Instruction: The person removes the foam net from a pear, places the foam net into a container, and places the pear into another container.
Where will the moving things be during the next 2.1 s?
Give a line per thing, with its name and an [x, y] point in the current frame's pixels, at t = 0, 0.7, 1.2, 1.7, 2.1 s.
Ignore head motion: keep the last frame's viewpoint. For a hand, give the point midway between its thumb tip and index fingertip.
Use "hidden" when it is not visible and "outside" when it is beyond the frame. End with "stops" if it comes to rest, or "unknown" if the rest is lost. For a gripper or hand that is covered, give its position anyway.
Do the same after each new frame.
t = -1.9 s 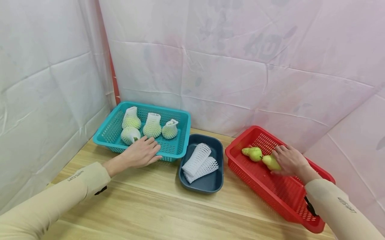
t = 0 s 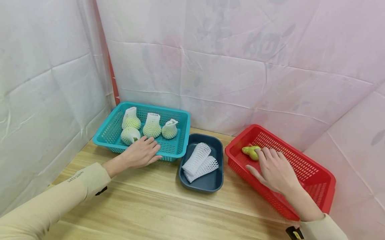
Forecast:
left hand: [162, 156] [162, 156] [154, 145] [140, 134] [133, 130]
right hand: [260, 160] [255, 171] [257, 173] stops

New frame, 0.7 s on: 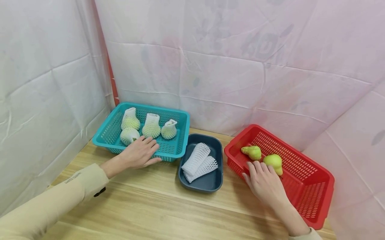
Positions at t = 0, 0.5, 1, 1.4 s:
left hand: [161, 156] [153, 145] [140, 135] [133, 130]

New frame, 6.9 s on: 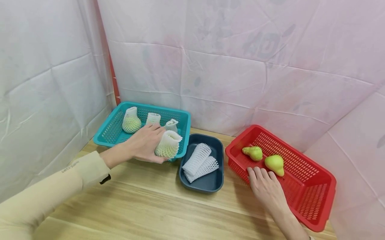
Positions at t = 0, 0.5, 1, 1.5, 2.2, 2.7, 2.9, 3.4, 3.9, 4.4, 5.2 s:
bumpy green pear: [167, 148] [173, 164] [177, 184] [179, 202] [187, 216] [192, 219] stops
white foam net: [168, 145] [174, 161] [178, 181] [181, 199] [189, 214] [194, 217] [194, 217] [192, 218] stops
left hand: [171, 149] [178, 167] [181, 187] [186, 206] [193, 221] [198, 223] [198, 224] [198, 224] [197, 224] [192, 220] [180, 195]
right hand: [258, 175] [258, 175] [258, 175] [258, 175] [258, 175] [258, 175] [258, 175] [258, 175] [258, 175] [258, 174] [249, 180]

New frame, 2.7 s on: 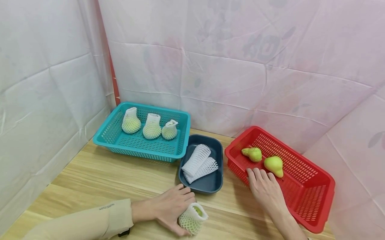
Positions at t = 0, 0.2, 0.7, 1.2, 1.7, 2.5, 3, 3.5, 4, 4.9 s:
left hand: [197, 224] [197, 225] [197, 225] [196, 225] [191, 221] [179, 196] [173, 172] [164, 158] [159, 154] [158, 155]
right hand: [258, 176] [258, 176] [257, 176] [258, 176] [257, 175] [248, 181] [229, 196] [212, 213] [201, 221] [193, 228]

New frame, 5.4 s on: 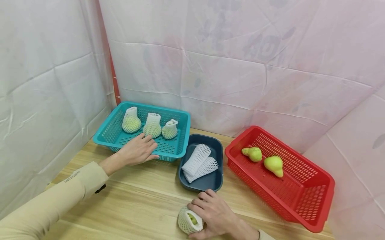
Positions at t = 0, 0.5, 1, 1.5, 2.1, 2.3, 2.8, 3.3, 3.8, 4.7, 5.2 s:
white foam net: [190, 221] [191, 219] [193, 218] [195, 214] [194, 215] [195, 214] [198, 212] [202, 206] [205, 191] [204, 176] [202, 174]
right hand: [193, 227] [195, 226] [197, 225] [199, 222] [199, 219] [200, 220] [204, 215] [209, 208] [215, 187] [213, 168] [212, 166]

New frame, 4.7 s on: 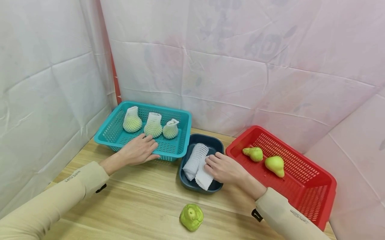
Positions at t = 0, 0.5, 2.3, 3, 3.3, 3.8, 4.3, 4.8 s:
right hand: [214, 168] [213, 166] [200, 217] [195, 224] [194, 225] [192, 227] [192, 226] [196, 222]

